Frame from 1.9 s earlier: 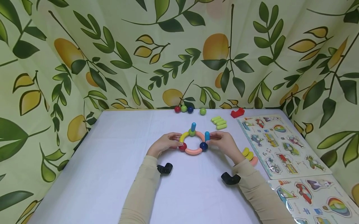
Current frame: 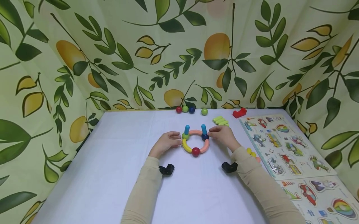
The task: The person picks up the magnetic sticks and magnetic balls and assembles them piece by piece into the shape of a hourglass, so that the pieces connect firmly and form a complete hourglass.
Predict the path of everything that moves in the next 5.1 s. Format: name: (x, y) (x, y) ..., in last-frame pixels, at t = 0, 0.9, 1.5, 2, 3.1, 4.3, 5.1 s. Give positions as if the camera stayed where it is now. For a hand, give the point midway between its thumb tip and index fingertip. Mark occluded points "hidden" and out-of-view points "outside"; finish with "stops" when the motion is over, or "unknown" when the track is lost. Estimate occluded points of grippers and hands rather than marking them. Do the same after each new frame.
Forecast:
light green magnetic stick: hidden (221, 130) (207, 140) (201, 145) (208, 143) (204, 141) (204, 141)
left hand: (184, 139) (186, 140) (186, 140) (186, 140) (194, 136) (201, 139) (197, 135)
right hand: (212, 132) (224, 132) (210, 140) (203, 146) (208, 142) (206, 140) (205, 140)

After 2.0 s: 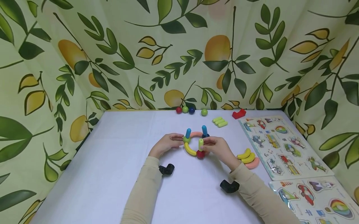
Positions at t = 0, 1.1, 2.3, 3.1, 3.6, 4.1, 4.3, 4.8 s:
blue magnetic stick: (204, 130) (200, 130) (200, 135) stops
red magnetic ball: (179, 110) (179, 110) (179, 110) (179, 110) (179, 110) (180, 108) (180, 111) (183, 121)
left hand: (186, 140) (194, 136) (201, 139) (197, 135) (178, 110) (182, 107) (182, 111) (184, 119)
right hand: (203, 146) (208, 142) (205, 140) (205, 140) (211, 145) stops

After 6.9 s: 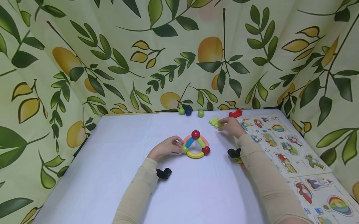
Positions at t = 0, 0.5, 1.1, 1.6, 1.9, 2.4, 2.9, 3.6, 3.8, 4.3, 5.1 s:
light green magnetic stick: (219, 125) (215, 124) (193, 125) stops
light green magnetic stick: (216, 123) (216, 123) (216, 123) (216, 123) (215, 123) (211, 122) (202, 125) (200, 126) stops
right hand: (220, 126) (217, 126) (194, 123) (211, 117) (217, 121) (213, 123) (206, 123) (206, 123) (210, 114) (202, 111) (204, 111)

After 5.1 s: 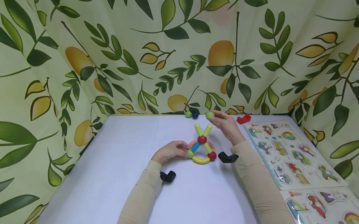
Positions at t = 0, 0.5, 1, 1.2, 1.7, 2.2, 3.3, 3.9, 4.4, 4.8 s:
green magnetic ball: (210, 116) (213, 121) stops
green magnetic ball: (188, 114) (188, 114) (188, 114) (188, 114) (190, 114) (187, 119) (195, 121) stops
left hand: (192, 154) (192, 154) (184, 124) (186, 115) (192, 117) (189, 119) (197, 122) (203, 130) (206, 133) (206, 133)
right hand: (212, 115) (217, 119) (218, 118) (218, 119) (218, 120) (218, 120) (218, 121) (218, 125) (253, 158) (245, 154)

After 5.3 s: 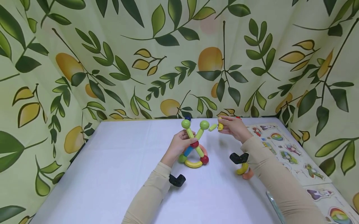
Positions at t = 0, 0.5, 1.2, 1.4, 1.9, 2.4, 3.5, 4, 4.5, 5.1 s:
light green magnetic stick: (190, 134) (190, 134) (191, 134) (191, 135) (192, 135) (191, 136) (190, 135) (187, 138) (184, 140) (184, 140)
light green magnetic stick: (213, 127) (213, 127) (213, 127) (213, 127) (213, 127) (213, 127) (213, 127) (213, 127) (211, 128) (204, 132)
green magnetic ball: (204, 125) (204, 125) (204, 125) (204, 125) (206, 126) (208, 127) (209, 127) (203, 127) (194, 122) (194, 123)
green magnetic ball: (186, 124) (186, 124) (186, 124) (186, 124) (187, 125) (186, 125) (185, 126) (181, 130) (177, 133) (177, 133)
yellow curved magnetic stick: (220, 124) (209, 116) (198, 114) (196, 116) (195, 119) (197, 121) (197, 122) (191, 124) (182, 124) (182, 124)
left hand: (198, 137) (198, 137) (188, 123) (189, 123) (189, 124) (188, 124) (193, 121) (188, 123) (183, 128) (183, 128)
right hand: (220, 120) (209, 114) (201, 114) (197, 115) (195, 117) (196, 119) (208, 120) (204, 157) (215, 130) (207, 132)

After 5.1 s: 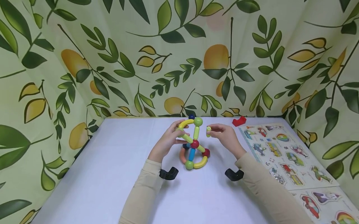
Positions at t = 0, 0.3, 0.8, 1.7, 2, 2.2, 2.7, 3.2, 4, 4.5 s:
light green magnetic stick: (209, 131) (202, 137) (200, 139) stops
dark blue magnetic ball: (192, 117) (192, 117) (192, 117) (191, 116) (199, 119) (205, 121) (207, 134) stops
yellow curved magnetic stick: (246, 171) (246, 171) (246, 171) hidden hidden hidden hidden hidden (239, 165) (223, 138)
right hand: (211, 131) (205, 137) (203, 138) (193, 118) (199, 122) (207, 121) (208, 132) (206, 133) (242, 167) (226, 136)

